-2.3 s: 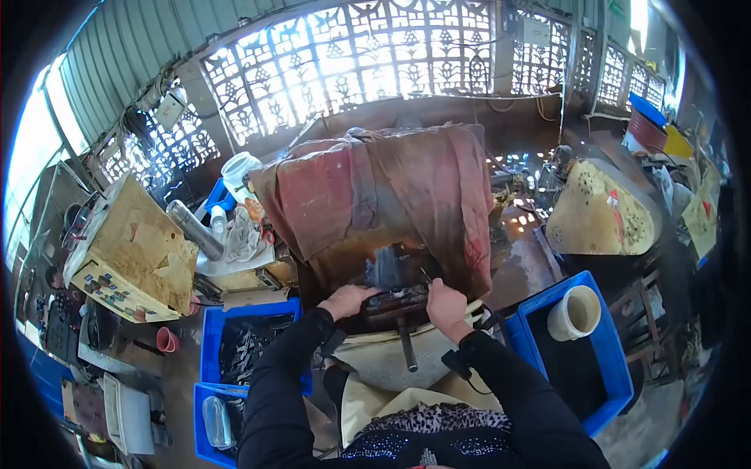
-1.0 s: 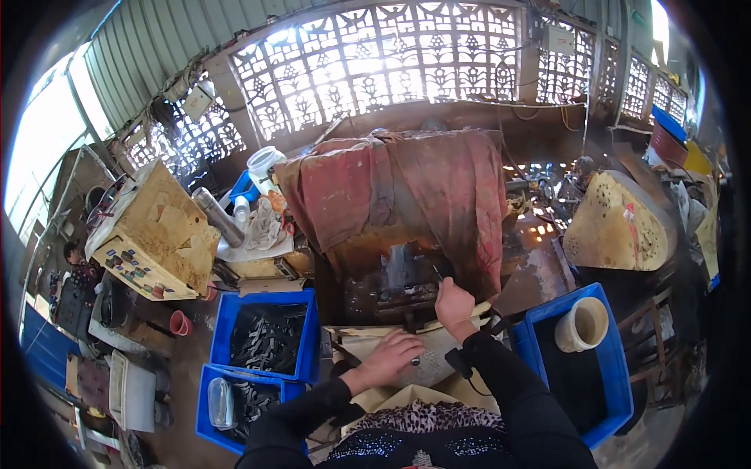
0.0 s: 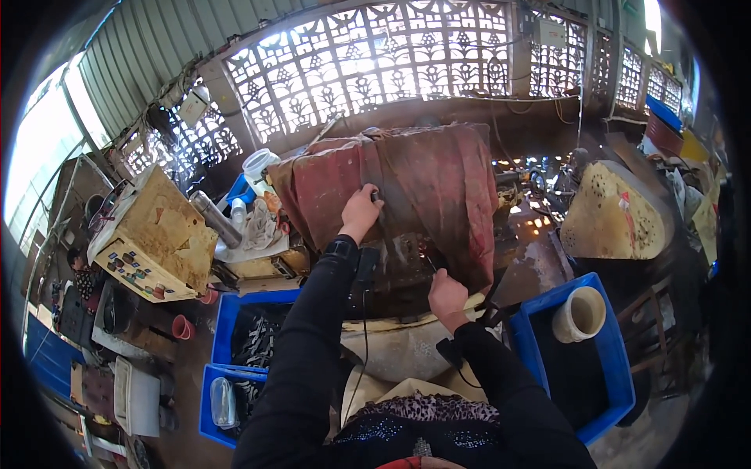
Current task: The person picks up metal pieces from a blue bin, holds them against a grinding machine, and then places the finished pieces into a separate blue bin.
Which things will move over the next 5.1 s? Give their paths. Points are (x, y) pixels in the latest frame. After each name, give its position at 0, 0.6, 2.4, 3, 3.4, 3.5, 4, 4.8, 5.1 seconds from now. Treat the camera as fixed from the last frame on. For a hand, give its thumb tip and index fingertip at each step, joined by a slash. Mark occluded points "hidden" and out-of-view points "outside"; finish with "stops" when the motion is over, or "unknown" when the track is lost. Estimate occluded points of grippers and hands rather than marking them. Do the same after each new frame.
thin dark metal tool: (431, 264) (434, 267) hidden hidden hidden hidden hidden (453, 244) (439, 264)
left hand: (380, 202)/(375, 192) (310, 306)/(304, 294) (134, 440)/(64, 334) unknown
right hand: (436, 278)/(440, 282) (435, 279)/(441, 282) (550, 230)/(569, 235) unknown

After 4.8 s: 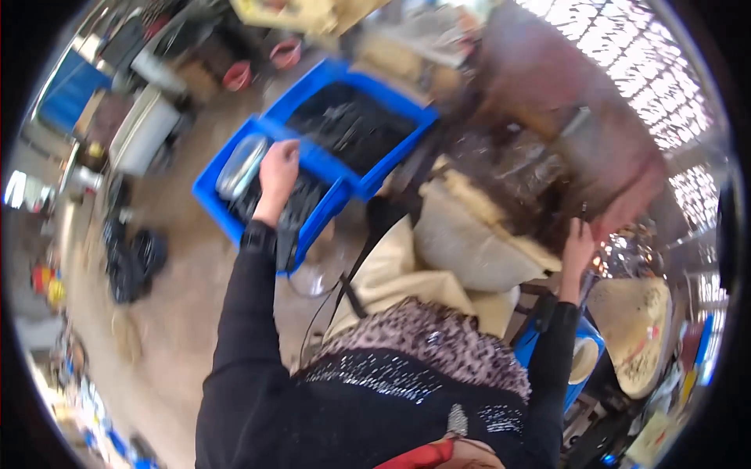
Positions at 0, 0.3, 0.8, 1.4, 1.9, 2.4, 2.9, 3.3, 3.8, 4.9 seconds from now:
hinged metal clamp with lever handle: (549, 147) (549, 147) (549, 147) (549, 147) (542, 149) (544, 146) (543, 145) (544, 144) (548, 150) (564, 195)
thin dark metal tool: (583, 212) (554, 211) (552, 209) (589, 202) (573, 101) (567, 97) (565, 95) (565, 93) (570, 97) hidden
flat dark metal blank: hidden hidden hidden (411, 137) (498, 163) (498, 166) (498, 166) (497, 156) (497, 157) hidden
left hand: (297, 153)/(297, 146) (276, 210)/(275, 210) (280, 220)/(278, 224) (406, 148)/(408, 132) (483, 177)/(495, 173) (483, 179)/(490, 177) (482, 178)/(489, 177) (480, 178)/(493, 167) (478, 177)/(492, 166) (469, 160)/(487, 142)
right hand: (571, 222)/(574, 224) (551, 219)/(554, 222) (551, 226)/(554, 226) (578, 200)/(571, 201) (571, 108)/(576, 118) (565, 103)/(570, 114) (565, 104)/(569, 113) (567, 107)/(568, 114) (570, 107)/(572, 113) (525, 182)/(537, 182)

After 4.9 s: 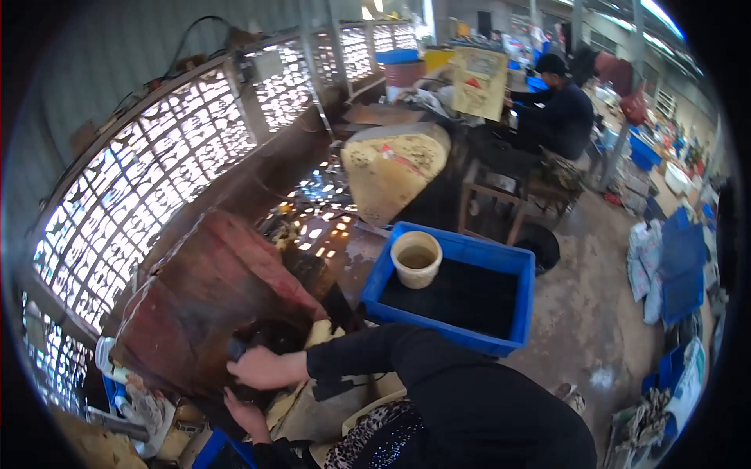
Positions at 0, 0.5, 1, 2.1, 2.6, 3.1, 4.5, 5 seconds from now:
hinged metal clamp with lever handle: (241, 355) (276, 381) (282, 382) stops
thin dark metal tool: hidden (295, 421) (309, 414) (258, 351) (264, 328) (265, 332) (271, 329) (271, 321)
flat dark metal blank: hidden hidden hidden (258, 384) (220, 395) (241, 377) hidden hidden
left hand: (243, 404)/(225, 389) (240, 398)/(239, 397) (253, 392)/(255, 391) (274, 399)/(260, 382) (236, 406)/(228, 398) (241, 393)/(239, 383) outside outside
right hand: (241, 383)/(239, 371) (307, 417)/(302, 409) (320, 410)/(311, 405) (256, 358)/(257, 363) (269, 339)/(276, 343) (274, 339)/(281, 334) (277, 335)/(286, 329) (279, 327)/(287, 321)

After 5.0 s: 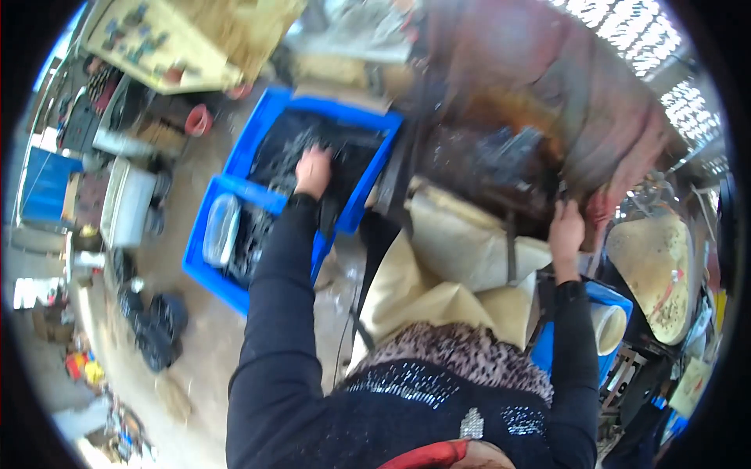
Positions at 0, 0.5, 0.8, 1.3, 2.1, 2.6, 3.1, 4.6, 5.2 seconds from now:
hinged metal clamp with lever handle: (512, 217) (512, 217) (512, 217) (512, 217) (508, 225) (543, 150) (530, 129) stops
thin dark metal tool: (562, 191) (550, 199) (557, 192) (554, 195) (483, 287) (558, 112) (544, 66) (564, 206) (561, 204)
flat dark metal blank: hidden hidden (401, 110) (487, 157) (479, 154) (489, 158) (480, 163) (474, 153) (460, 151)
left hand: (324, 165)/(328, 161) (320, 157)/(321, 156) (398, 123)/(403, 114) (463, 167)/(484, 148) (460, 177)/(477, 152) (460, 184)/(485, 165) (461, 185)/(475, 178) (454, 173)/(460, 172) (447, 174)/(454, 172)
right hand: (558, 204)/(564, 211) (550, 211)/(554, 218) (553, 203)/(556, 209) (551, 205)/(554, 212) (492, 295)/(494, 277) (551, 120)/(559, 115) (544, 80)/(551, 81) (549, 215)/(553, 209) (548, 212)/(548, 210)

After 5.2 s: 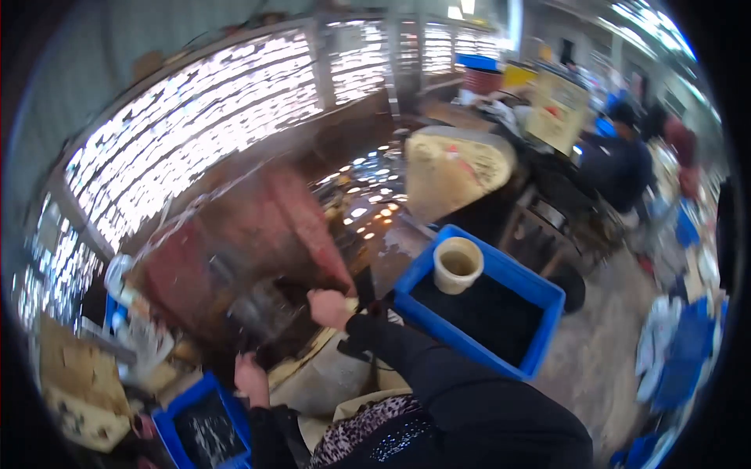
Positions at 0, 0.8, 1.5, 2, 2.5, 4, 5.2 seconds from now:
thin dark metal tool: (314, 289) (311, 292) (312, 291) (310, 290) (310, 290) (316, 286) (229, 243)
left hand: (252, 362)/(255, 356) (260, 358)/(262, 354) (261, 359)/(263, 355) (259, 358)/(261, 353) (259, 359)/(261, 355) (230, 433)/(230, 430) (260, 358)/(252, 342)
right hand: (316, 303)/(317, 301) (319, 297)/(325, 294) (319, 299)/(326, 294) (318, 297)/(324, 294) (318, 297)/(325, 294) (320, 293)/(327, 289) (229, 252)/(236, 241)

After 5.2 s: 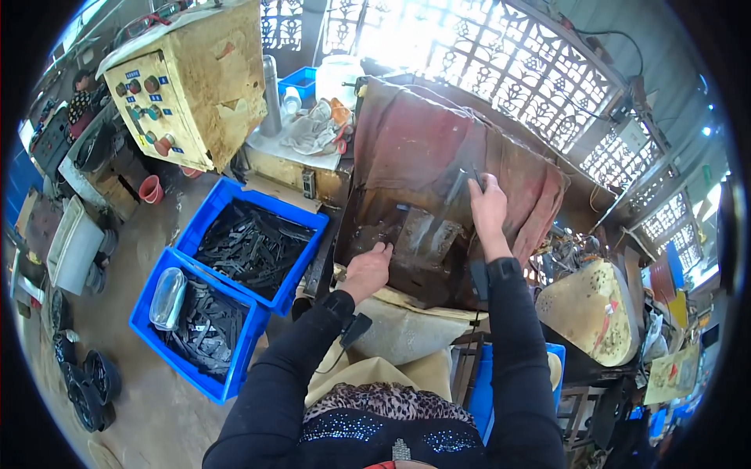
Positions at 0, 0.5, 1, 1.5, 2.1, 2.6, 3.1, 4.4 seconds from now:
hinged metal clamp with lever handle: (442, 213) (444, 212) (452, 217) (443, 216) (437, 215) (434, 216) (434, 216) (419, 291)
thin dark metal tool: (476, 176) (459, 163) (468, 162) (460, 161) (453, 158) (452, 156) (451, 156) (400, 332)
right hand: (472, 182)/(481, 181) (455, 167)/(466, 173) (458, 166)/(467, 170) (455, 164)/(465, 170) (451, 166)/(460, 171) (450, 166)/(458, 171) (450, 167)/(458, 172) (417, 340)/(417, 327)

